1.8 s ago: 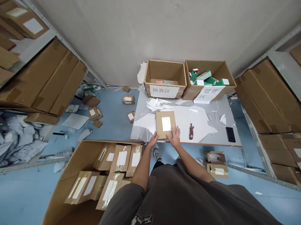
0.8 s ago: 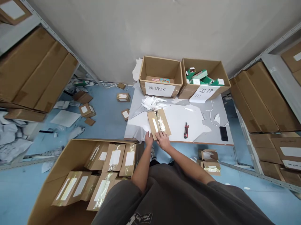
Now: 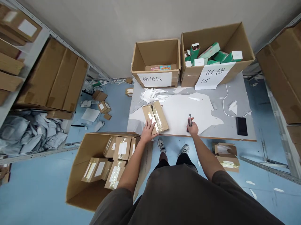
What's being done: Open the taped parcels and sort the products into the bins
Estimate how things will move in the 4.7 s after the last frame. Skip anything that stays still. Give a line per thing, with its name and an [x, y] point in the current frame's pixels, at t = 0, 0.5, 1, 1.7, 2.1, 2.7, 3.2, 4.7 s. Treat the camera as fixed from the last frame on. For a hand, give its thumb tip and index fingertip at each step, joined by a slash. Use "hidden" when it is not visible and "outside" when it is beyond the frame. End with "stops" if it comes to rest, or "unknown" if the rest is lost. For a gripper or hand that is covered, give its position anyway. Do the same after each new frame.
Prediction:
red and black utility knife: [189, 123] [181, 112] [150, 110] [151, 114] [152, 116] [159, 127] [166, 133] [187, 131]
left hand: [159, 133]/[156, 122] [156, 124]/[154, 116] [152, 119]/[148, 108] [154, 120]/[146, 111] [154, 121]/[146, 111] [154, 121]/[146, 111] [153, 120]/[145, 111] [169, 131]/[169, 121]
right hand: [188, 125]/[191, 123] [179, 112]/[181, 110] [153, 112]/[153, 106] [154, 119]/[153, 110] [154, 121]/[154, 113] [164, 129]/[161, 123] [173, 138]/[169, 129] [186, 125]/[185, 124]

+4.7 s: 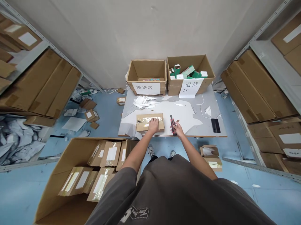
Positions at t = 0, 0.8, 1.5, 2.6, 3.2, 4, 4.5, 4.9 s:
red and black utility knife: [173, 126] [167, 123] [173, 123] [168, 121] [172, 118] [173, 121] [174, 123] [175, 124]
left hand: [159, 130]/[159, 121] [158, 130]/[159, 121] [157, 123]/[158, 114] [156, 121]/[157, 117] [154, 126]/[154, 117] [152, 120]/[145, 114] [153, 123]/[144, 119] [152, 132]/[158, 125]

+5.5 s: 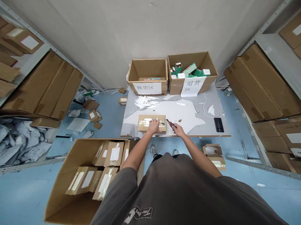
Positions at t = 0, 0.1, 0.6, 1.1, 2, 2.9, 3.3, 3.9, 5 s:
red and black utility knife: [172, 125] [171, 125] [168, 123] [169, 124] [171, 127] [177, 130] [170, 126] [170, 124] [192, 123]
left hand: [162, 133]/[159, 122] [161, 132]/[159, 122] [159, 133]/[159, 124] [161, 133]/[161, 124] [160, 133]/[161, 125] [160, 125]/[162, 115] [160, 123]/[161, 117] [160, 123]/[161, 119] [159, 123]/[160, 122]
right hand: [171, 126]/[171, 125] [171, 126]/[170, 125] [170, 124]/[169, 124] [171, 125]/[170, 126] [171, 127]/[170, 129] [177, 126]/[175, 129] [171, 127]/[170, 125] [169, 125]/[169, 124] [192, 120]/[192, 123]

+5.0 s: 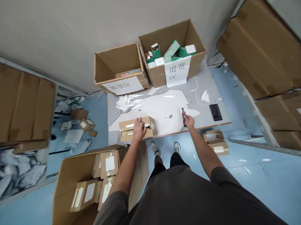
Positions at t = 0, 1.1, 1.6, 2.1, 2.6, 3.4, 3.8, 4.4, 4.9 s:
small taped cardboard parcel: [137, 128] [137, 126] [143, 127] [140, 127] [140, 127] [128, 125] stops
green and pink product carton: hidden [135, 130] [135, 130] [135, 130] [135, 130] [121, 124] [124, 123] [125, 121] [123, 122]
left hand: [145, 127]/[145, 125] [127, 117]/[124, 113] [127, 127]/[126, 125] [132, 131]/[134, 133] [136, 145]/[135, 141] [130, 142]/[130, 140] stops
right hand: [184, 115]/[184, 117] [142, 135]/[142, 135] [155, 135]/[152, 126] [147, 131]/[150, 122] [146, 125]/[149, 116] [130, 128]/[130, 121] [127, 130]/[128, 126] [131, 128]/[134, 118] [129, 126]/[132, 116]

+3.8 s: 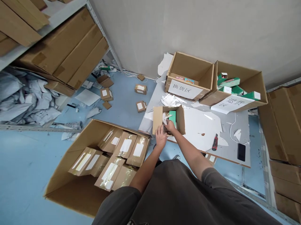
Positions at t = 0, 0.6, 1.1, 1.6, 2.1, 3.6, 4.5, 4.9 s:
green and pink product carton: [172, 119] [172, 117] [172, 117] [174, 116] [177, 115] [194, 113] [231, 124] [236, 126]
left hand: [166, 137]/[166, 135] [167, 136]/[167, 134] [167, 136]/[167, 135] [165, 135]/[165, 131] [164, 137]/[166, 129] [180, 115]/[178, 109] [219, 116]/[227, 109] [225, 126]/[220, 114]
right hand: [165, 125]/[166, 121] [167, 124]/[174, 117] [168, 122]/[174, 115] [171, 121]/[180, 112] [175, 119]/[182, 111] [196, 117]/[201, 108] [214, 120]/[215, 113] [224, 124]/[223, 117]

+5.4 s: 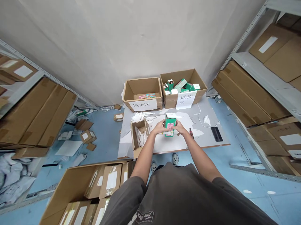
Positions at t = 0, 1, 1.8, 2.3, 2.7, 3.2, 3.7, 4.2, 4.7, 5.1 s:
green and pink product carton: [170, 126] [169, 116] [170, 119] [168, 114] [166, 115] [169, 114] [168, 113] [168, 116] [168, 112] [169, 120]
left hand: [171, 131]/[169, 122] [171, 125]/[166, 119] [168, 125]/[158, 117] [173, 126]/[162, 117] [169, 127]/[164, 118] [172, 127]/[163, 115] [172, 125]/[160, 115] [170, 128]/[167, 117] [171, 125]/[163, 116] [169, 131]/[166, 121]
right hand: [169, 127]/[169, 120] [167, 119]/[172, 115] [169, 120]/[172, 116] [165, 118]/[171, 114] [168, 120]/[168, 113] [168, 120]/[170, 115] [165, 119]/[170, 113] [168, 122]/[169, 117] [166, 120]/[170, 116] [167, 123]/[169, 117]

